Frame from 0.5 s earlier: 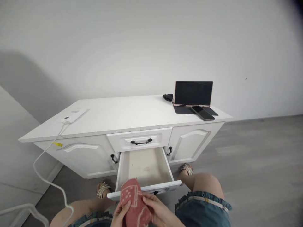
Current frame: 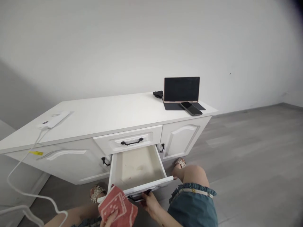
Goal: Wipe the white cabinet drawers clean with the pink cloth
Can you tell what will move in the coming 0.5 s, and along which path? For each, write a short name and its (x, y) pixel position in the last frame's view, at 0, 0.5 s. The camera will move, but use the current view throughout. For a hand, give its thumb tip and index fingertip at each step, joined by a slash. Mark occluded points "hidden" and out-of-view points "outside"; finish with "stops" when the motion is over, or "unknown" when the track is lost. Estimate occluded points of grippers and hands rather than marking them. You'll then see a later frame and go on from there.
pink patterned cloth: (117, 204) (111, 202)
white drawer with black handle: (137, 183) (137, 173)
right hand: (139, 191)/(144, 193) (138, 177)/(142, 180)

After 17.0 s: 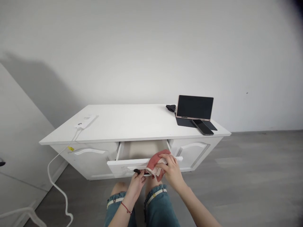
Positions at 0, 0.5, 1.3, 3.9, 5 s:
pink patterned cloth: (158, 164) (172, 162) (147, 175) (185, 175) (190, 178)
white drawer with black handle: (143, 165) (146, 162) (145, 160) (144, 147) (142, 150)
white drawer with black handle: hidden hidden hidden (149, 156) (144, 167)
left hand: (145, 170)/(144, 170) (145, 166)/(143, 168) (137, 176)/(134, 173) (142, 149)/(143, 149) (146, 172)/(143, 172)
right hand: (164, 166)/(156, 166) (176, 168)/(168, 165) unknown

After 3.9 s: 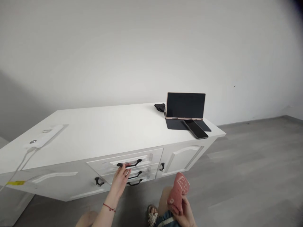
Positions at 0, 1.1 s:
pink patterned cloth: (178, 192) (184, 197)
white drawer with black handle: (134, 174) (131, 183)
left hand: (125, 165)/(126, 165) (133, 190)/(131, 190)
right hand: (178, 195)/(176, 195) (185, 200)/(184, 200)

